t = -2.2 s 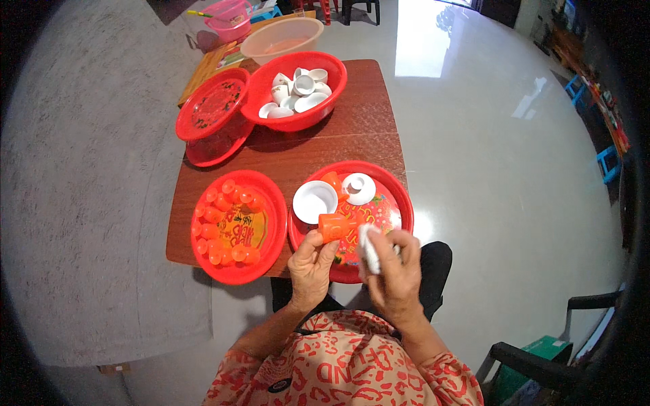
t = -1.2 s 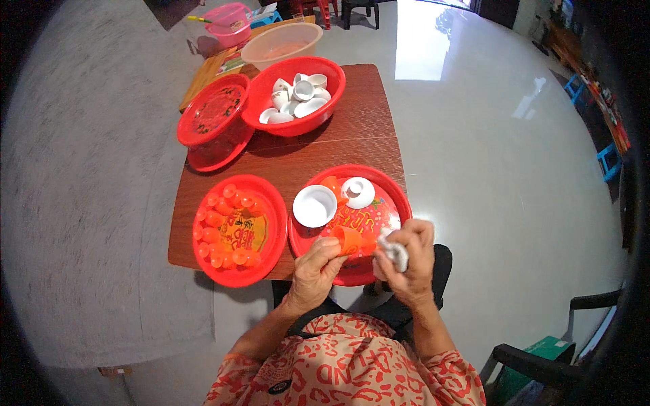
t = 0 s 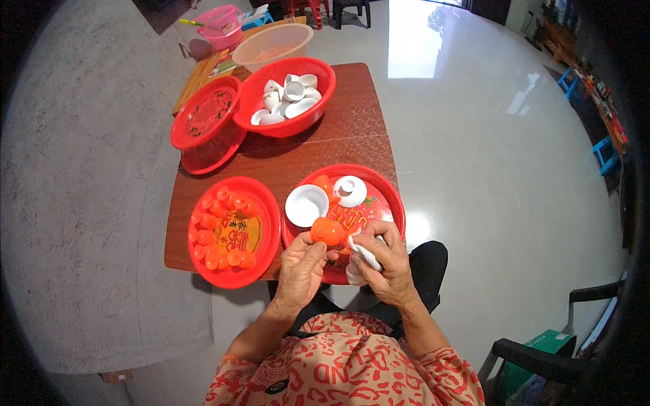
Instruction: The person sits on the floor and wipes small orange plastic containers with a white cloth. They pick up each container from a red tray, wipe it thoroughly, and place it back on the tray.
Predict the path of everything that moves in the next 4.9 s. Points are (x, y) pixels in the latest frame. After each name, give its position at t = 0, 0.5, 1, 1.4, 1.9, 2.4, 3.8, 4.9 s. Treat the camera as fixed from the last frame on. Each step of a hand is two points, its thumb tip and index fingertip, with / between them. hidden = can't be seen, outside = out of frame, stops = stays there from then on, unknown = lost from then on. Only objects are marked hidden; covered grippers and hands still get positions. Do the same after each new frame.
small orange plastic goblet: (330, 232) (333, 234) (335, 233) (333, 234) (335, 235) (342, 236) (328, 221) (311, 240)
white cloth: (364, 257) (365, 254) (368, 248) (358, 265) (371, 255) hidden (344, 240) (367, 258)
left hand: (318, 245)/(323, 233) (322, 245)/(329, 233) (325, 246)/(331, 234) (323, 248)/(328, 236) (325, 248)/(330, 237) (342, 253)/(341, 242) (326, 236)/(331, 231) (312, 253)/(313, 245)
right hand: (354, 259)/(355, 239) (358, 255)/(360, 236) (368, 256)/(372, 239) (365, 248)/(360, 236) (366, 249)/(371, 234) (358, 254)/(362, 241) (346, 247)/(348, 232) (362, 241)/(363, 227)

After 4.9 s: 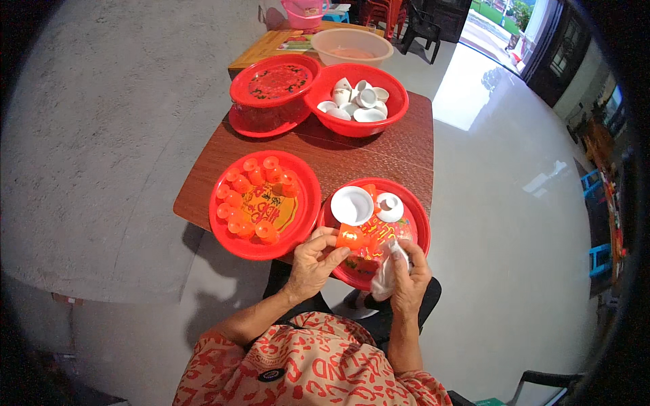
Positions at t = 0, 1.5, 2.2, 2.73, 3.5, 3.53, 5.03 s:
small orange plastic goblet: (353, 238) (307, 204) (297, 207) (291, 200) stops
left hand: (348, 250)/(350, 243) (284, 238)/(273, 212) (286, 235)/(270, 206) (293, 216)/(281, 197) (277, 244)/(265, 217) (276, 244)/(265, 218) (343, 232)/(339, 199)
right hand: (391, 254)/(394, 242) (305, 216)/(311, 193) (299, 218)/(305, 198) (305, 244)/(303, 220) (305, 262)/(302, 242) (305, 263)/(302, 243) (360, 198)/(375, 200)

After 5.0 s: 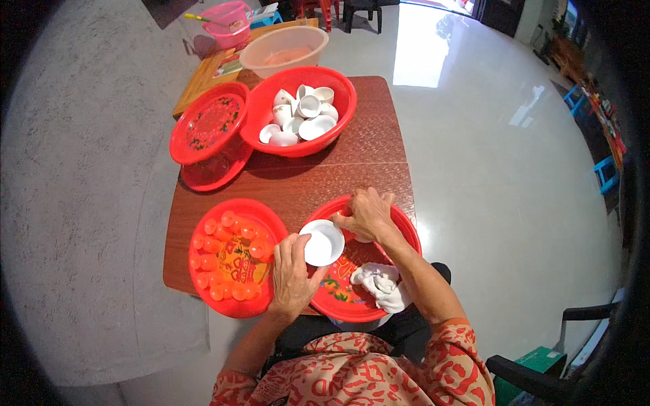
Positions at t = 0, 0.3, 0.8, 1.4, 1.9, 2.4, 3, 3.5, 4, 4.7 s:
white cloth: (382, 285) (382, 285) (382, 285) (372, 274) (378, 278) (366, 304) (370, 308) (371, 298) (372, 298) (376, 298)
small orange plastic goblet: hidden (353, 222) (352, 290) (330, 274) (340, 281) (341, 291) (344, 296) (342, 298) (346, 301) (345, 304)
left hand: (325, 265)/(307, 236) (327, 266)/(304, 235) (352, 296)/(344, 266) (325, 281)/(333, 262) (327, 287)/(340, 262) (328, 292)/(344, 268) (337, 298)/(342, 276) (335, 297)/(342, 280) (342, 298)/(346, 285) (332, 299)/(345, 285)
right hand: (334, 221)/(352, 215) (350, 223)/(357, 210) (354, 305)/(359, 269) (364, 282)/(366, 259) (379, 279)/(375, 264) (367, 299)/(358, 276) (371, 312)/(359, 300) (368, 310)/(358, 299) (367, 311)/(359, 299) (367, 309)/(363, 294)

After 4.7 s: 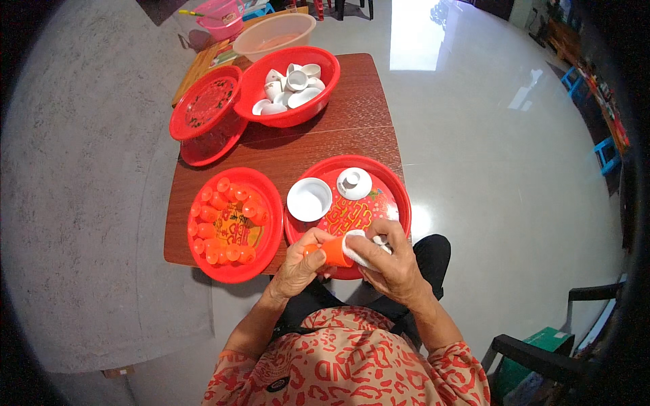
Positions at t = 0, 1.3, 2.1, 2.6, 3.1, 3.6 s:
white cloth: (365, 248) (380, 252) (350, 243) (353, 245) (355, 250) (363, 252)
small orange plastic goblet: (332, 253) (333, 242) (330, 248) (329, 246) (333, 244) (329, 239)
left hand: (319, 249)/(334, 239) (338, 251)/(332, 229) (342, 254)/(335, 225) (342, 253)/(334, 224) (341, 256)/(336, 223) (330, 239)/(328, 225)
right hand: (357, 262)/(350, 241) (378, 263)/(373, 242) (355, 252)/(350, 237) (357, 253)/(353, 239) (362, 264)/(353, 245) (359, 262)/(357, 245)

